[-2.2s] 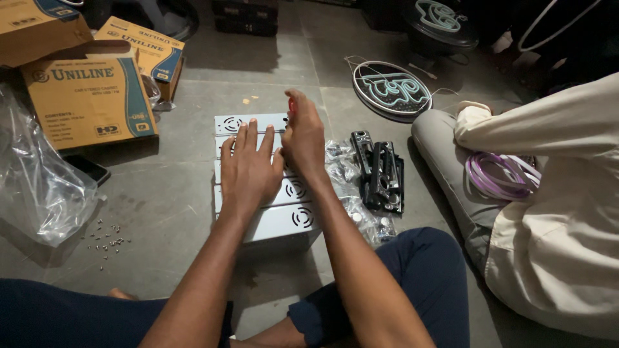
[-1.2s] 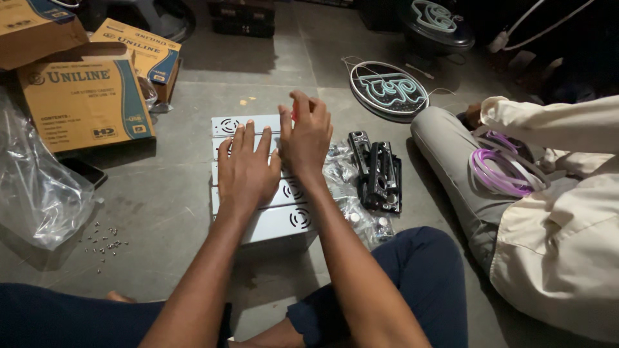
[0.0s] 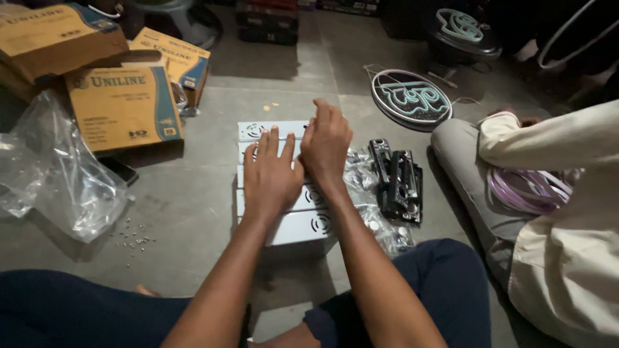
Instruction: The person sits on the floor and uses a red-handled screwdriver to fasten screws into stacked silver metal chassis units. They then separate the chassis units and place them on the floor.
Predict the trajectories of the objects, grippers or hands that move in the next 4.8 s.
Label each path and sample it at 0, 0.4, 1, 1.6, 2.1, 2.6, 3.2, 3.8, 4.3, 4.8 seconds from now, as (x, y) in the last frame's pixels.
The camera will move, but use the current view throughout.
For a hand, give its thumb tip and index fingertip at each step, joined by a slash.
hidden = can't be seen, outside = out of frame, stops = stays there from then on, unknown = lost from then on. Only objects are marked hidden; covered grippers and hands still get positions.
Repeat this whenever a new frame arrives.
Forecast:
red-handled screwdriver: hidden (323, 114) (318, 117) (327, 115) (365, 129) (374, 143) (346, 141) (338, 140) stops
left hand: (297, 161)/(289, 132) (304, 136)/(299, 132) (309, 137)/(311, 125) (316, 126)/(312, 125) (319, 131)/(315, 128) (316, 131)/(316, 126) (326, 147)/(320, 126) (321, 138)/(317, 128) (320, 138)/(308, 128) (315, 129)/(303, 124)
right hand: (312, 122)/(316, 101) (317, 117)/(325, 95) (312, 124)/(313, 104) (319, 116)/(328, 98) (355, 124)/(365, 108) (363, 139)/(376, 126) (333, 139)/(344, 125) (325, 141)/(335, 124) (324, 144)/(332, 126) (323, 142)/(329, 124)

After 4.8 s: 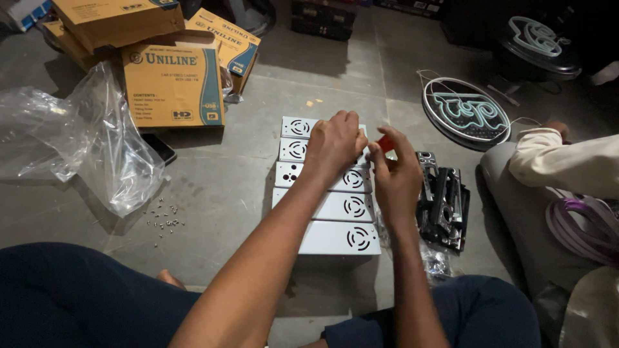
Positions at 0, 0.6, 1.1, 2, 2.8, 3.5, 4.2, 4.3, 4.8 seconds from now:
red-handled screwdriver: (385, 144) (379, 146) (385, 148) (369, 143) (384, 146) (378, 144) (377, 141) stops
left hand: (363, 132)/(351, 125) (244, 127)/(235, 131) (177, 195)/(172, 195) (339, 198)/(316, 159) (337, 198)/(320, 160) stops
right hand: (372, 147)/(381, 129) (369, 150)/(372, 131) (374, 149)/(379, 126) (371, 147)/(364, 122) (374, 140)/(375, 123) (377, 155)/(368, 125) (362, 146)/(377, 128) (368, 144)/(368, 125) (371, 147)/(370, 122)

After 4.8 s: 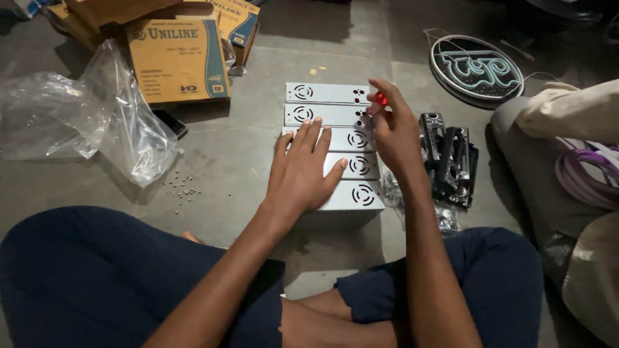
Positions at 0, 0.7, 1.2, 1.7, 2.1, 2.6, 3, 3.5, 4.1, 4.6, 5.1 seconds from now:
red-handled screwdriver: (379, 100) (378, 105) (378, 103) (382, 103) (381, 104) (383, 105) (378, 106) (385, 102) (392, 106) (430, 98) (442, 90)
left hand: (342, 163)/(325, 128) (345, 161)/(330, 128) (360, 123)/(361, 109) (365, 125)/(365, 112) (364, 126)/(367, 112) (368, 125)/(367, 112) (362, 128)/(366, 116) (367, 124)/(367, 110) (374, 122)/(372, 112) stops
right hand: (375, 109)/(373, 83) (370, 113)/(362, 90) (369, 110)/(370, 85) (377, 104)/(375, 86) (372, 109)/(379, 90) (374, 112)/(381, 94) (371, 114)/(370, 93) (384, 106)/(386, 84) (384, 108)/(389, 87) (425, 93)/(435, 80) (436, 83)/(447, 69)

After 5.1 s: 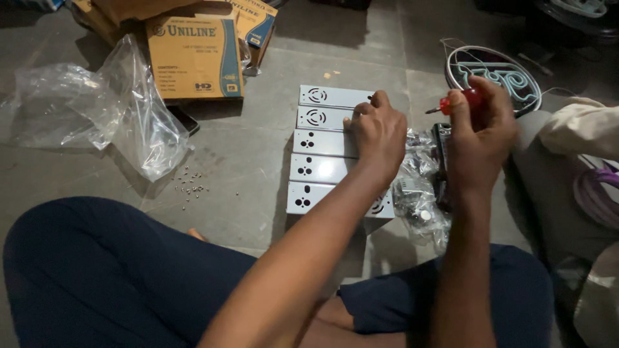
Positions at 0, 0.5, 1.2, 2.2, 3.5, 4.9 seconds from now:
red-handled screwdriver: (460, 102) (463, 96) (410, 122) (409, 123) (398, 123) (395, 124)
left hand: (390, 133)/(383, 121) (188, 152)/(175, 152) (259, 127)/(254, 128) (310, 145)/(293, 126) (378, 148)/(379, 131) (375, 148)/(378, 132)
right hand: (455, 94)/(467, 79) (459, 86)/(472, 72) (403, 121)/(409, 110) (397, 123)/(409, 117) (387, 128)/(391, 109) (383, 131)/(390, 104)

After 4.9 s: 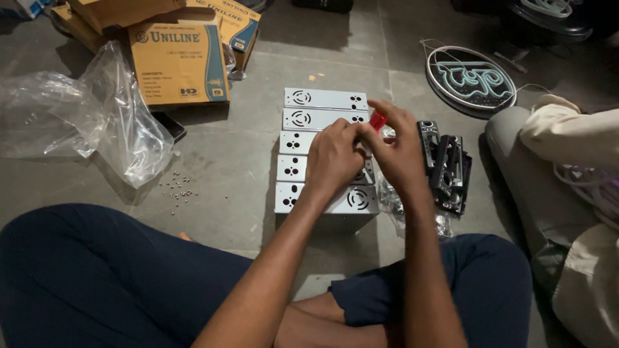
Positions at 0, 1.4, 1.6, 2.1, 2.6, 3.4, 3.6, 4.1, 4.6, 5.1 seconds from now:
red-handled screwdriver: (376, 122) (378, 123) (379, 122) (383, 125) (383, 121) (430, 115) (437, 109) (424, 110) (395, 134) (396, 146)
left hand: (359, 146)/(361, 131) (358, 144)/(361, 131) (358, 144)/(359, 132) (360, 141)/(362, 132) (364, 137)/(362, 128) (370, 135)/(360, 126) (303, 117)/(292, 117) (181, 180)/(173, 179) (282, 144)/(272, 137) (372, 207)/(362, 166)
right hand: (365, 128)/(371, 103) (372, 125)/(372, 103) (372, 129)/(370, 110) (379, 127)/(378, 95) (369, 127)/(374, 103) (434, 113)/(441, 95) (440, 104)/(450, 89) (424, 105)/(430, 93) (387, 138)/(396, 120) (387, 150)/(398, 133)

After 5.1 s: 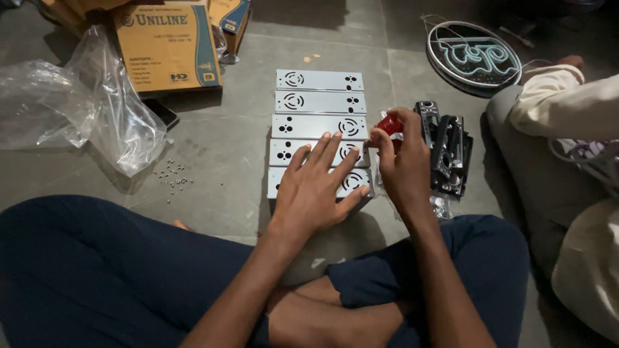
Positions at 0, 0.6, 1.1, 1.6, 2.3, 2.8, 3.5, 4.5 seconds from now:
red-handled screwdriver: (388, 126) (374, 128) (370, 133) (373, 131) (371, 131) (372, 131) (370, 131) (366, 136)
left hand: (364, 190)/(353, 148) (365, 190)/(354, 147) (362, 190)/(351, 149) (363, 190)/(352, 149) (360, 190)/(350, 152) (361, 190)/(350, 149) (359, 189)/(348, 151) (356, 155)/(355, 139)
right hand: (379, 130)/(390, 112) (361, 133)/(374, 116) (356, 142)/(369, 114) (377, 135)/(363, 113) (358, 138)/(360, 114) (367, 134)/(360, 110) (366, 133)/(360, 113) (369, 134)/(363, 114)

